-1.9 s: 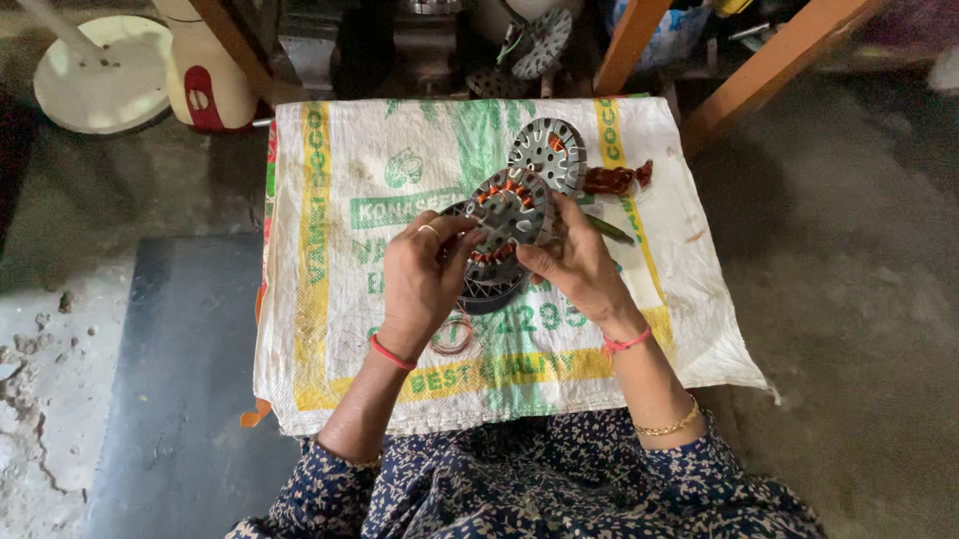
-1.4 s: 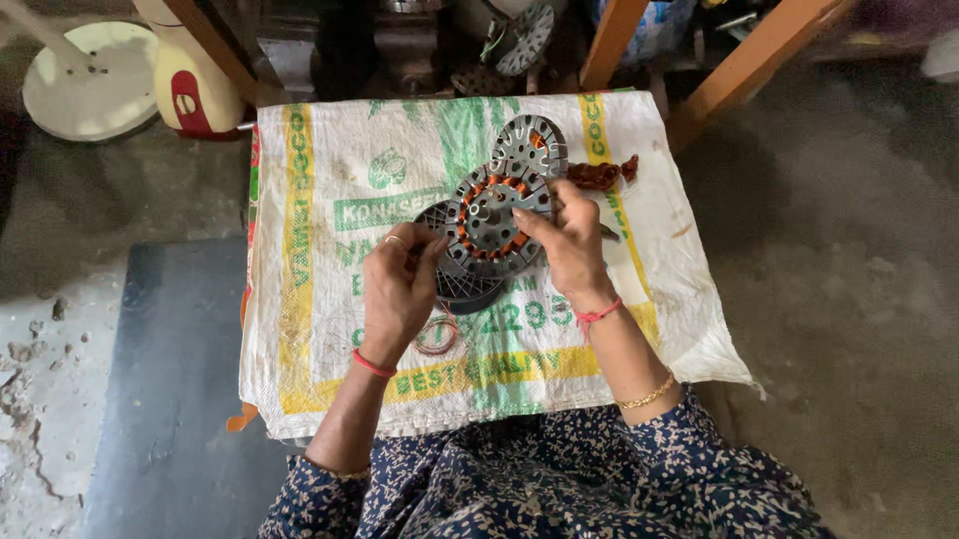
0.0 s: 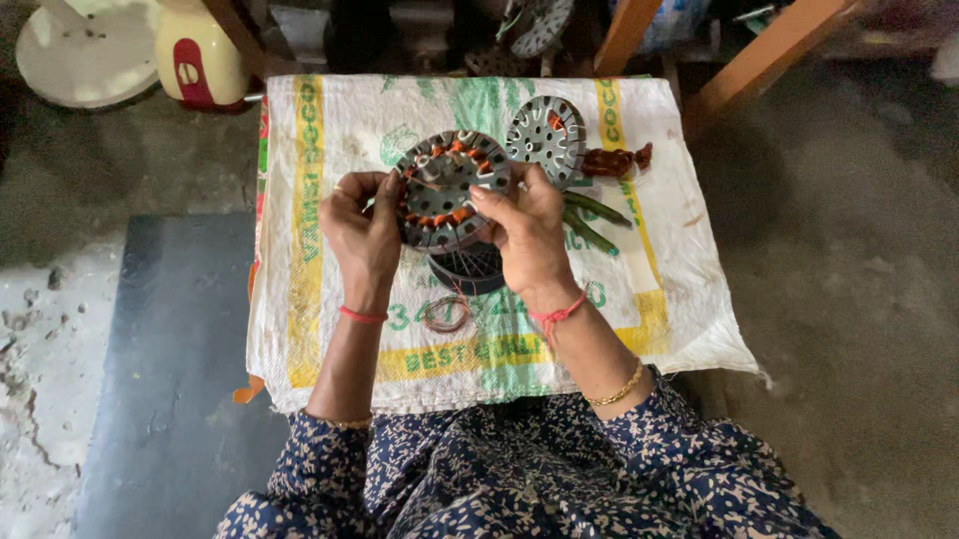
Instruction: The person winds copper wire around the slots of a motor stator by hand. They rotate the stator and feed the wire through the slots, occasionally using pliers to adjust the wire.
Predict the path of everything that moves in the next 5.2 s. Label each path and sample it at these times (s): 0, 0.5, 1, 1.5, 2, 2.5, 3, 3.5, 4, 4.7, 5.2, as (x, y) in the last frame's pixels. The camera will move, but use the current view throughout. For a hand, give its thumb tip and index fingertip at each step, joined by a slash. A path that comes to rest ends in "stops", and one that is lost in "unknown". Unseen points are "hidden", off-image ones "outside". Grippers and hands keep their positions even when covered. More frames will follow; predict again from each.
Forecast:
stator with ring of copper windings: (453, 189) (460, 216) (473, 220) stops
small loop of thin copper wire: (445, 313) (445, 313) (445, 313) (445, 313) (445, 313) (445, 313) (576, 301) (608, 251) hidden hidden (599, 293)
left hand: (391, 177)/(393, 187) (416, 202)/(415, 205) (431, 201)/(430, 204) (484, 316)/(478, 329) (565, 388)/(566, 372) (467, 348)/(433, 282) (543, 349)/(562, 333) (595, 251)/(584, 227) (572, 390)/(564, 327) (527, 245)/(519, 239) (490, 231)/(488, 227)
right hand: (477, 191)/(490, 172) (487, 218)/(497, 200) (529, 219)/(519, 232) (527, 234)/(535, 233) (580, 231)/(564, 254) (641, 219)/(623, 237) (743, 196)/(723, 214) (665, 194)/(652, 202) (561, 239)/(560, 239) (550, 243)/(544, 229) (513, 255)/(507, 248)

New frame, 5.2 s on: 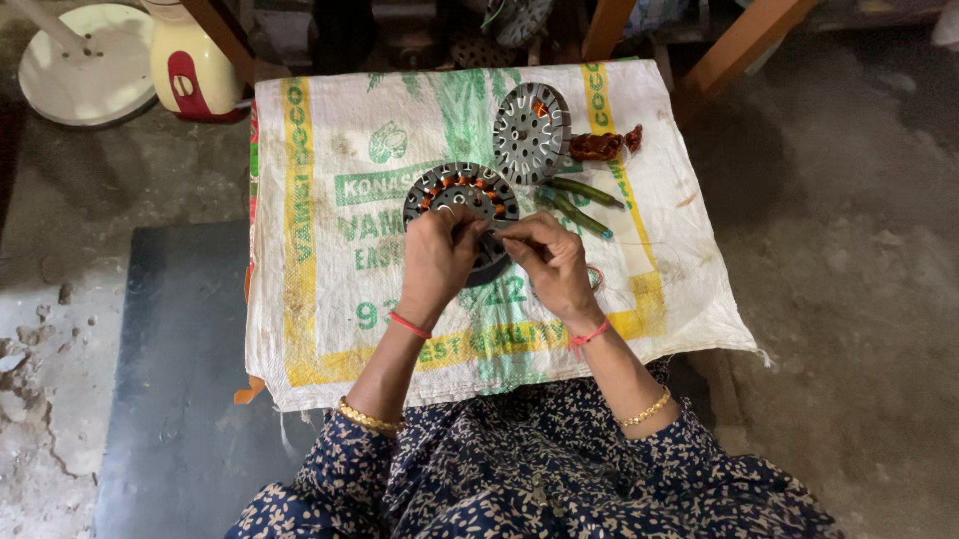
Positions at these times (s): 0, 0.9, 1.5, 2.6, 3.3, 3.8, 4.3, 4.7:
right hand: (505, 245)/(499, 238) (494, 227)/(495, 224) (490, 227)/(490, 220) (490, 228)/(492, 225) (495, 231)/(492, 228) (495, 237)/(493, 232) (500, 230)/(500, 229) (496, 223)/(500, 222)

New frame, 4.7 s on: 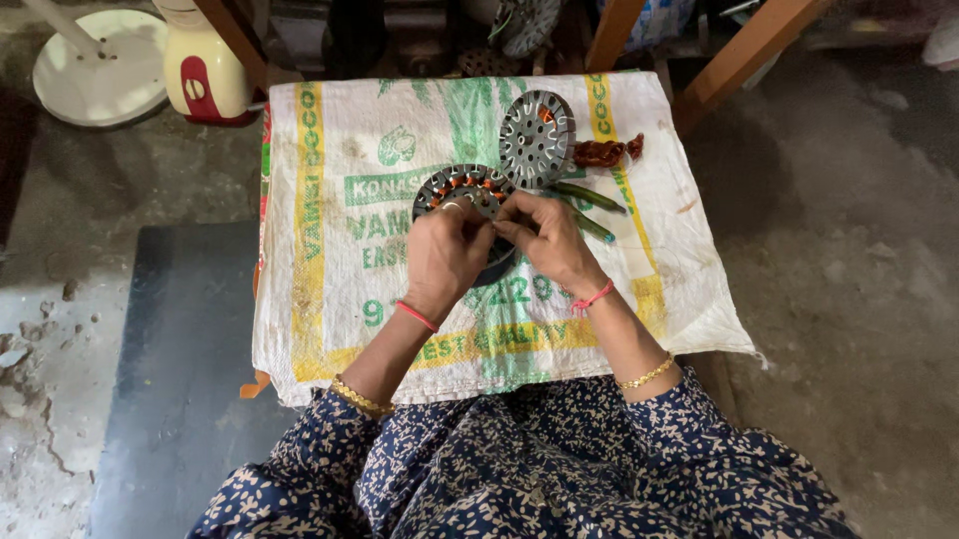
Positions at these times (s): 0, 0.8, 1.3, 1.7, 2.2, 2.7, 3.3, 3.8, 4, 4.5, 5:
left hand: (489, 224)/(480, 224) (491, 214)/(478, 225) (480, 226)/(484, 220) (472, 240)/(487, 227) (461, 214)/(463, 215) (484, 222)/(476, 242) (483, 239)/(482, 233) (466, 237)/(471, 212) (465, 237)/(467, 226) (483, 221)/(480, 234) (483, 229)/(477, 229)

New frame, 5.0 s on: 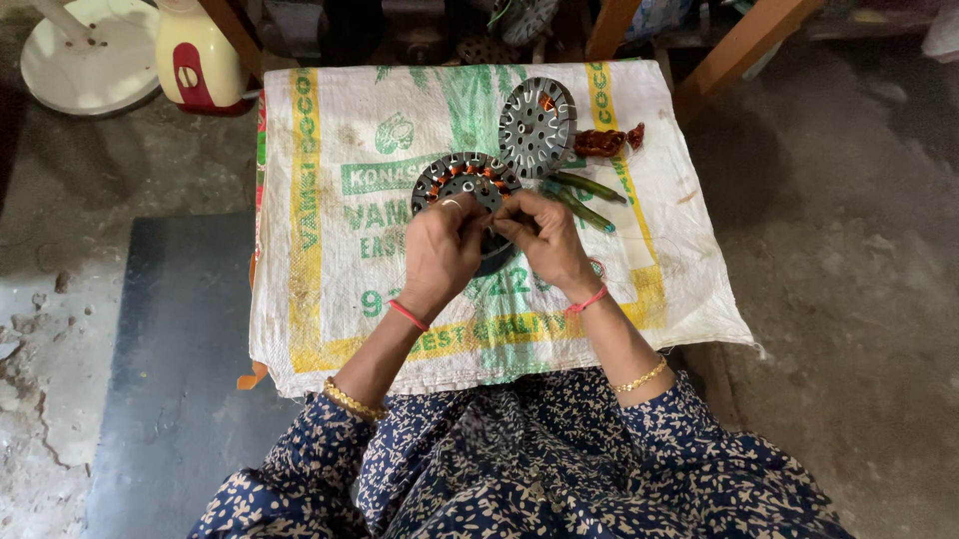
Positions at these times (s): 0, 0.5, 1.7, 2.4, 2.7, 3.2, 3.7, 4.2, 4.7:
stator with ring of copper windings: (466, 202) (466, 202) (466, 202) (466, 202) (466, 202) (466, 202) (466, 202) (479, 204) (515, 185)
left hand: (484, 217)/(479, 218) (481, 222)/(473, 203) (485, 229)/(471, 228) (479, 203)/(479, 235) (488, 203)/(481, 238) (492, 225)/(486, 231) (482, 206)/(463, 181) (491, 190)/(463, 187) (532, 167)/(505, 163)
right hand: (496, 225)/(498, 224) (496, 224)/(500, 226) (496, 224)/(498, 225) (496, 227)/(499, 226) (500, 223)/(504, 220) (499, 225)/(502, 225) (511, 214)/(513, 212) (520, 211)/(523, 210) (554, 194)/(556, 193)

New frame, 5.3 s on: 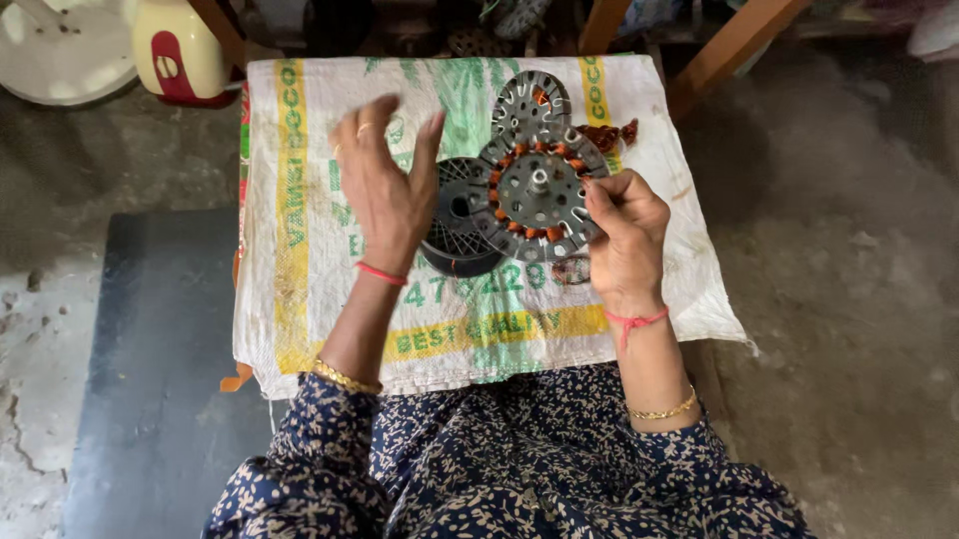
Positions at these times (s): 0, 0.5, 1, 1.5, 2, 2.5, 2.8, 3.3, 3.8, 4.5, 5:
stator with ring of copper windings: (538, 192) (513, 207) (470, 221) (471, 216) (477, 220) (477, 220) (477, 220) (477, 220) (477, 220) (475, 217) (473, 213)
black plastic wire spool: (457, 220) (350, 175) (341, 177) stops
left hand: (438, 115)/(398, 98) (308, 162)/(314, 171) (402, 224)/(379, 196) (486, 263)/(467, 232) (471, 237)/(472, 232) (477, 230)/(476, 229) (477, 228)/(478, 226) (480, 236)/(482, 231) (478, 236)/(477, 232) (493, 258)/(451, 209) (493, 252)/(460, 213)
right hand: (595, 189)/(601, 191) (534, 201)/(539, 210) (494, 226)/(496, 227) (497, 236)/(501, 239) (499, 230)/(503, 233) (527, 225)/(535, 231) (532, 232)/(537, 238) (531, 240)/(529, 239) (535, 244)/(530, 239) (522, 245)/(516, 243) (523, 239)/(518, 242)

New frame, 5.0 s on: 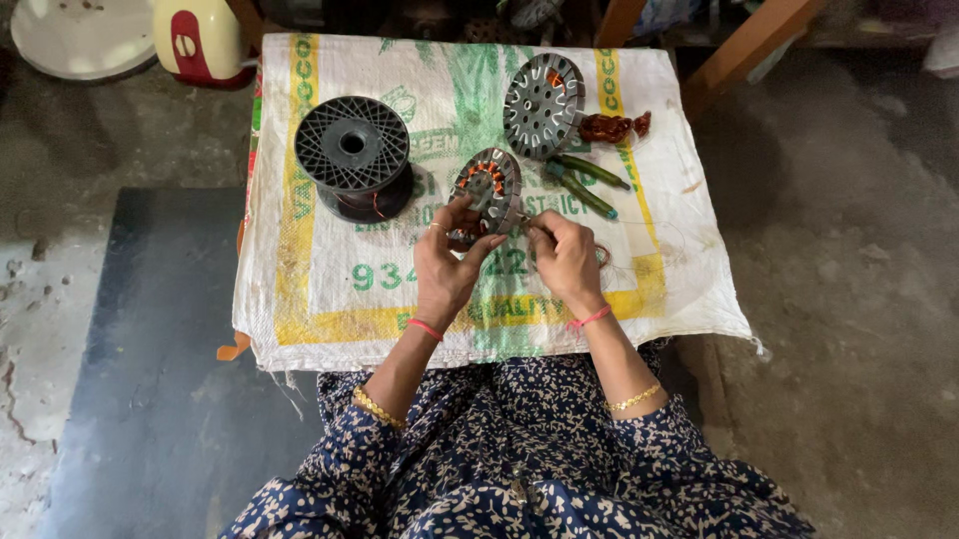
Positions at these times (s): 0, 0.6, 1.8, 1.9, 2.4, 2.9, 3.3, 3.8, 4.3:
stator with ring of copper windings: (485, 198) (482, 197) (489, 189) (491, 190) (498, 185) (487, 189) (488, 211) (484, 218) (491, 202)
left hand: (502, 239)/(472, 198) (500, 238)/(470, 200) (479, 233)/(470, 197) (483, 233)/(473, 198) (486, 207)/(478, 197) (480, 221)/(469, 205) (480, 245)/(471, 220) (493, 256)/(471, 220) (495, 228)/(492, 213)
right hand: (533, 228)/(528, 231) (521, 191)/(517, 194) (519, 206)/(534, 175) (519, 210)/(522, 203) (517, 217)/(512, 217) (511, 226)/(504, 225) (527, 235)/(520, 240) (524, 206)/(530, 221) (522, 196)/(534, 206)

